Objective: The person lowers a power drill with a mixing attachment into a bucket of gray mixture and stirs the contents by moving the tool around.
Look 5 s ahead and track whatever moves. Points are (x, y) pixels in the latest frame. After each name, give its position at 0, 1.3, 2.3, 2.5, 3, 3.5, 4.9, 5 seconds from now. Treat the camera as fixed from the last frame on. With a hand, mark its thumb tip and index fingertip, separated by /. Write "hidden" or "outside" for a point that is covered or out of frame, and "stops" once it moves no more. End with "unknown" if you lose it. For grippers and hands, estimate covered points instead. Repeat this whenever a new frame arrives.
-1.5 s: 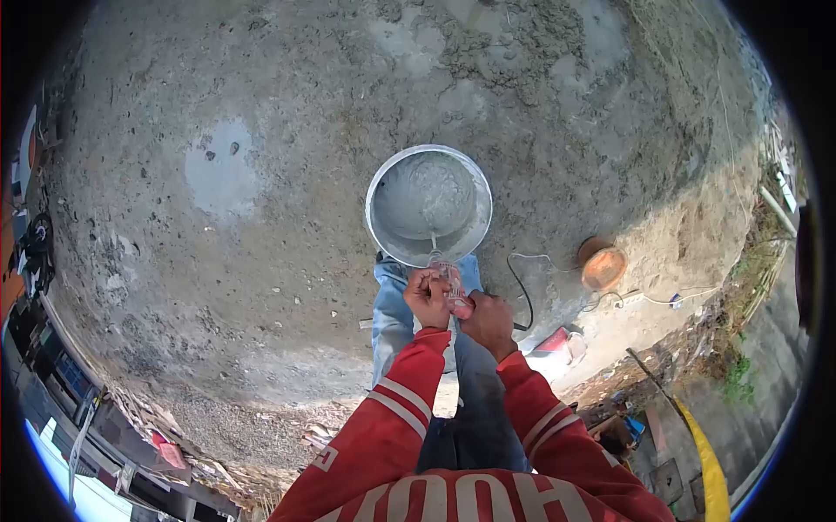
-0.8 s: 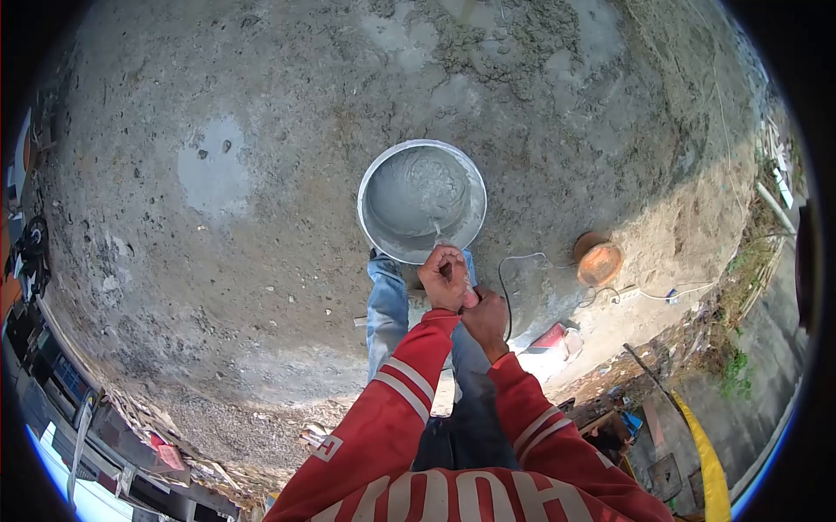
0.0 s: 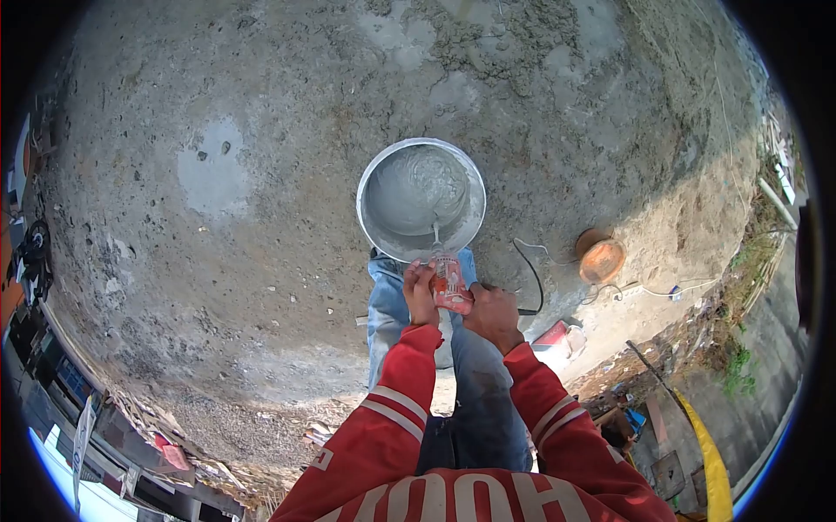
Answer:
red power drill with mixing attachment: (448, 281) (463, 284) (445, 258) (435, 253) (412, 250) (405, 266) (465, 277) (464, 276)
left hand: (422, 266)/(423, 261) (469, 277)/(472, 275) (448, 249)/(451, 244) (438, 243)/(442, 240) (416, 239)/(421, 237) (404, 253)/(409, 251) (468, 271)/(472, 267) (466, 269)/(469, 265)
right hand: (469, 303)/(475, 295) (484, 310)/(490, 301) (470, 284)/(474, 273) (461, 280)/(465, 269) (436, 276)/(439, 265) (421, 291)/(427, 276) (487, 304)/(492, 292) (484, 302)/(490, 291)

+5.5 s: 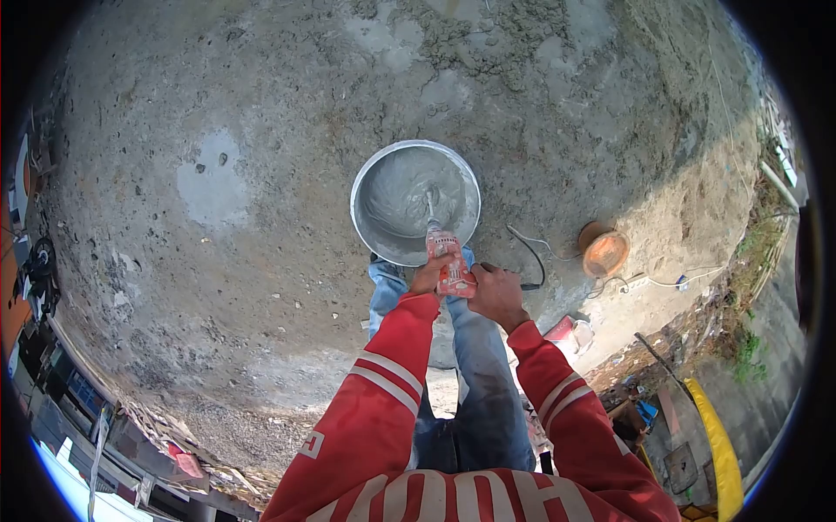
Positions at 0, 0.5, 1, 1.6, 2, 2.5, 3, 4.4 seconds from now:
red power drill with mixing attachment: (449, 264) (410, 268) (387, 276) (416, 286) (421, 290) (428, 286) (433, 281) (453, 275)
left hand: (450, 255)/(454, 249) (410, 258)/(416, 254) (378, 281)/(370, 262) (416, 262)/(418, 268) (418, 268)/(419, 271) (423, 262)/(423, 269) (430, 254)/(429, 263) (457, 240)/(453, 249)
right hand: (473, 290)/(476, 276) (440, 294)/(437, 275) (404, 302)/(416, 298) (419, 305)/(429, 299) (424, 307)/(436, 304) (430, 304)/(443, 300) (435, 299)/(444, 293) (445, 289)/(459, 291)

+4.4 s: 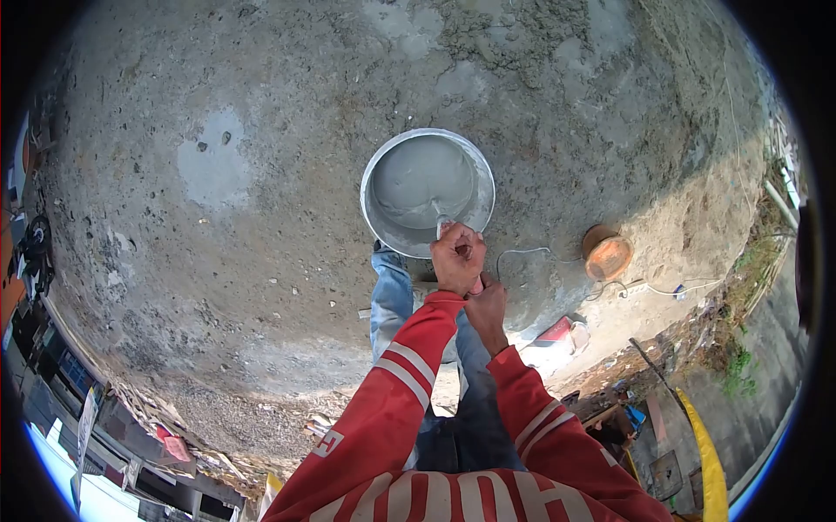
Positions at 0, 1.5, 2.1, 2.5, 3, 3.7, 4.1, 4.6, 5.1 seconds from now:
red power drill with mixing attachment: (468, 270) (425, 273) (423, 267) (423, 263) (426, 257) (423, 260) stops
left hand: (476, 234)/(471, 244) (442, 301)/(410, 270) (435, 296)/(397, 269) (437, 289)/(393, 265) (440, 289)/(405, 252) (434, 291)/(393, 263) (432, 292)/(408, 268) (425, 290)/(402, 263) (437, 273)/(411, 252)
right hand: (458, 284)/(471, 287) (412, 233)/(414, 240) (407, 229)/(411, 232) (411, 223)/(413, 227) (410, 219)/(412, 221) (412, 223)/(415, 225) (407, 228)/(409, 233) (409, 226)/(408, 236) (437, 252)/(435, 263)

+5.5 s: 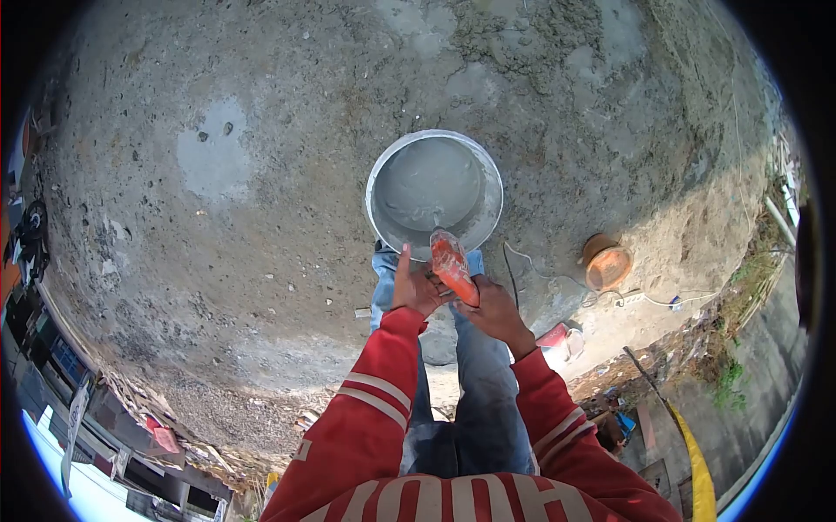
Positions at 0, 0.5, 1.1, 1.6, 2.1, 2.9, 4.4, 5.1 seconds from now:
red power drill with mixing attachment: (449, 264) (460, 277) (460, 273) (459, 270) (453, 268) (439, 275) (458, 289) (465, 283)
left hand: (410, 247)/(441, 251) (455, 250)/(459, 248) (450, 247)/(462, 248) (447, 245)/(459, 244) (441, 243)/(454, 242) (430, 251)/(442, 248) (448, 263)/(461, 264) (457, 256)/(466, 256)
right hand: (458, 307)/(471, 286) (473, 304)/(482, 297) (474, 299)/(483, 292) (471, 302)/(481, 289) (466, 300)/(474, 288) (455, 306)/(464, 292) (470, 313)/(480, 307) (476, 307)/(486, 301)

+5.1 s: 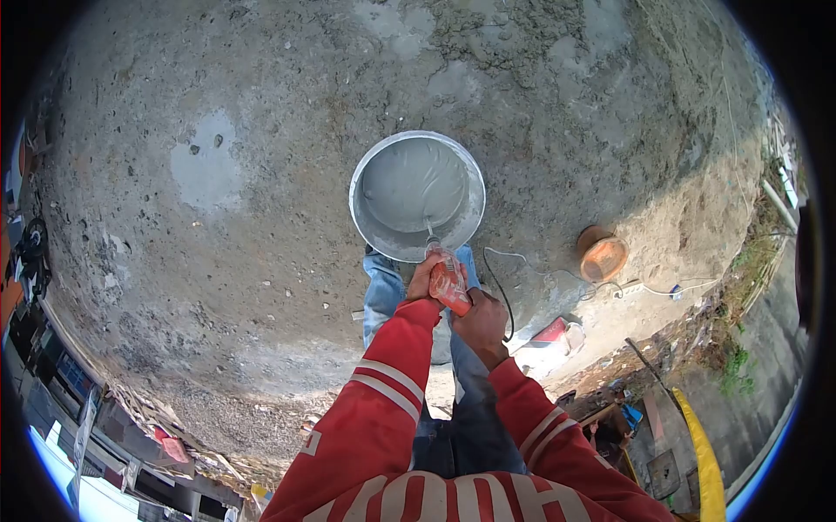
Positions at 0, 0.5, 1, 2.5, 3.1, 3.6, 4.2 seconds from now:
red power drill with mixing attachment: (448, 282) (450, 275) (445, 256) (423, 248) (405, 262) (415, 282) (434, 279)
left hand: (439, 255)/(449, 255) (442, 246)/(452, 247) (439, 229)/(451, 232) (413, 223)/(429, 222) (394, 238)/(410, 236) (405, 259)/(419, 260) (424, 253)/(432, 253)
right hand: (459, 305)/(468, 298) (461, 299)/(471, 294) (457, 283)/(467, 279) (433, 279)/(446, 268) (418, 290)/(427, 277) (426, 309)/(436, 299) (443, 307)/(454, 298)

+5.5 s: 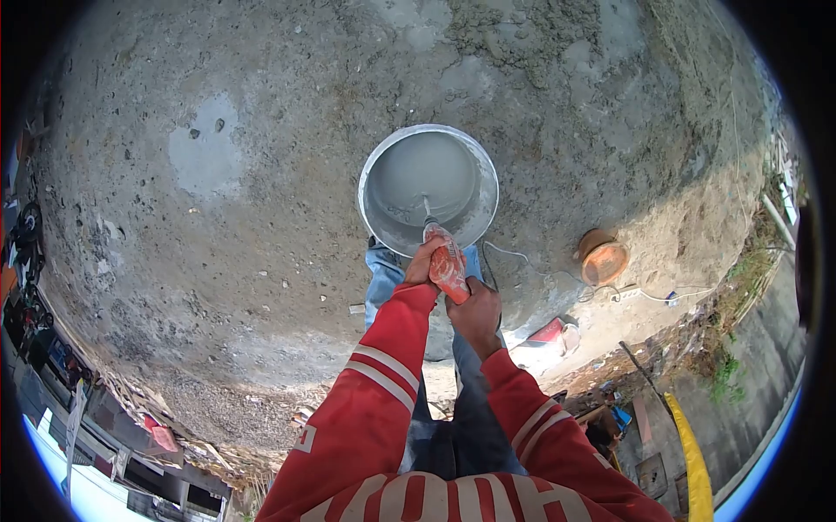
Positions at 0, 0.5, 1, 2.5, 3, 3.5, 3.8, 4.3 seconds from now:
left hand: (441, 237)/(451, 242) (451, 226)/(455, 228) (450, 227)/(457, 229) (438, 228)/(450, 231) (430, 230)/(441, 231) (426, 235)/(432, 236) stops
right hand: (450, 293)/(463, 289) (461, 283)/(472, 276) (464, 283)/(474, 278) (453, 283)/(465, 280) (448, 285)/(460, 281) (443, 288)/(454, 284) stops

